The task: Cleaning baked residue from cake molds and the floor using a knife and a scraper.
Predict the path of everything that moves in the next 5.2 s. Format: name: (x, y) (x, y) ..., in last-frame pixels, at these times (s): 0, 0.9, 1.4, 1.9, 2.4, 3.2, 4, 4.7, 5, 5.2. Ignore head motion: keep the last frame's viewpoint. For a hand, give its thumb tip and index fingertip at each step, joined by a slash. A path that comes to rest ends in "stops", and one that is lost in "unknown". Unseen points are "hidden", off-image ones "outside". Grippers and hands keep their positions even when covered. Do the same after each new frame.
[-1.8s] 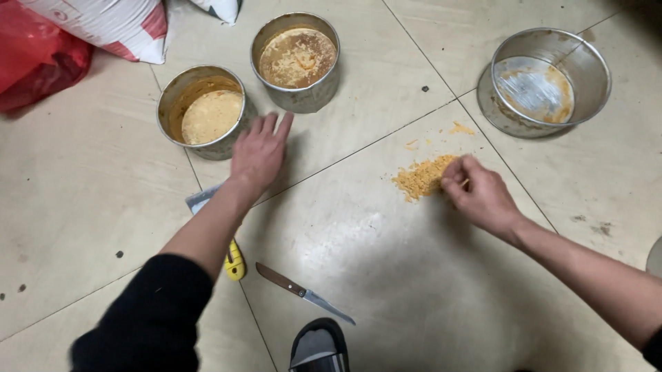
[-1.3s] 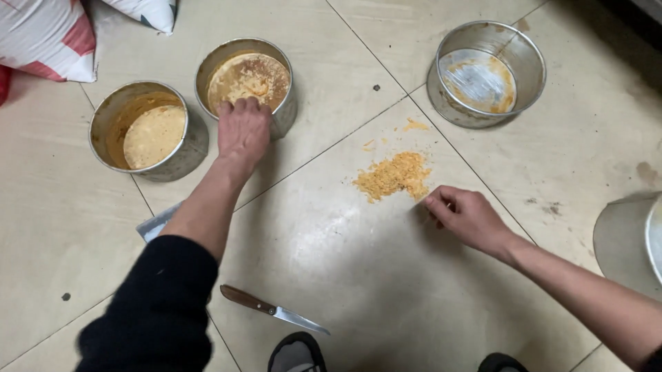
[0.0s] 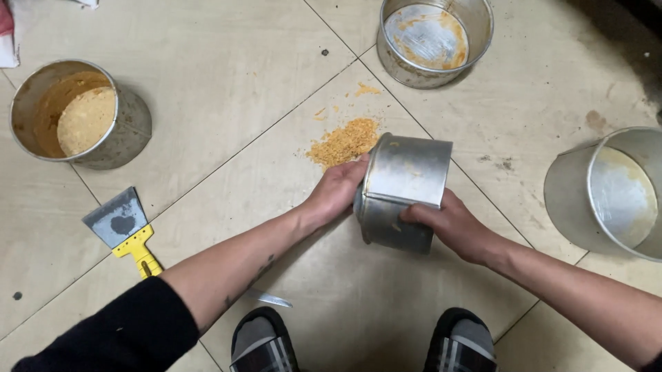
metal cake mold ring: (407, 193) (429, 165) (421, 161) (415, 152) (409, 168) (443, 163) (424, 186) (412, 181) (414, 184) (401, 176)
round metal mold base plate: (358, 202) (393, 173) (391, 167) (382, 159) (376, 177) (322, 165) (200, 159) stops
wooden-handled knife: (263, 297) (263, 297) (263, 297) (263, 297) (263, 297) (263, 297) (263, 297) (243, 273) (241, 209) (255, 161)
left hand: (371, 154)/(380, 177) (359, 176)/(364, 172) (364, 166)/(364, 171) (343, 162)/(348, 164) (367, 139)/(348, 124) (306, 131)/(312, 126) (196, 201)/(224, 171) (240, 285)/(248, 266) (236, 222)/(233, 221) (258, 164)/(254, 171)
right hand: (399, 213)/(397, 197) (480, 119)/(496, 156) (472, 110)/(483, 139) (461, 111)/(468, 127) (453, 112)/(453, 106) (479, 124)/(474, 133) (440, 144)/(449, 140) (430, 134)/(437, 135) (451, 156)/(432, 155) (445, 154)/(413, 153)

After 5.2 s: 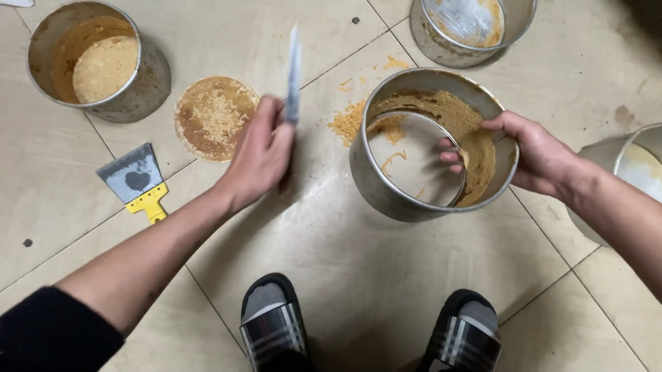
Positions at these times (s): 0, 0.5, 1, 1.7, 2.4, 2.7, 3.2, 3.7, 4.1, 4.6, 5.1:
metal cake mold ring: (434, 145) (425, 175) (411, 139) (425, 145) (413, 140) stops
wooden-handled knife: (292, 112) (358, 100) (333, 128) (362, 119) (371, 106) (379, 107) (372, 119) (376, 127) (380, 106) (377, 105) (377, 125)
left hand: (289, 119)/(284, 126) (387, 110)/(371, 121) (342, 135)/(337, 131) (308, 131)/(339, 118) (309, 122)/(337, 110) (310, 126)/(341, 109) (318, 133)/(338, 125) (339, 142)/(336, 141) (308, 119)/(340, 109) (317, 116)/(350, 107) (330, 128)/(324, 143)
right hand: (483, 126)/(444, 125) (466, 123)/(430, 128) (437, 130)/(469, 117) (405, 88)/(424, 73) (415, 99)/(406, 76) (411, 98)/(402, 75) (411, 98)/(401, 74) stops

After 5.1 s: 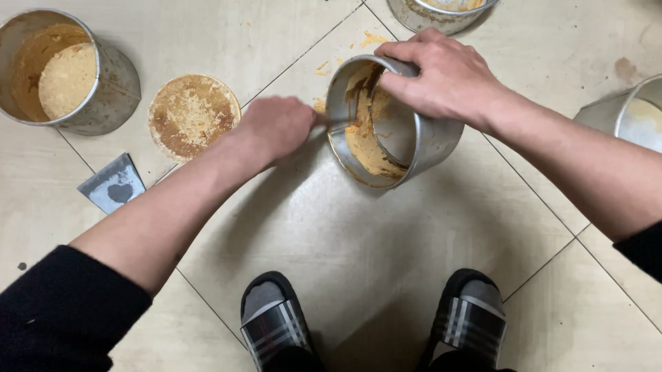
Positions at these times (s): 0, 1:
wooden-handled knife: (326, 121) (339, 88)
left hand: (309, 118)/(305, 134) (313, 102)/(338, 83)

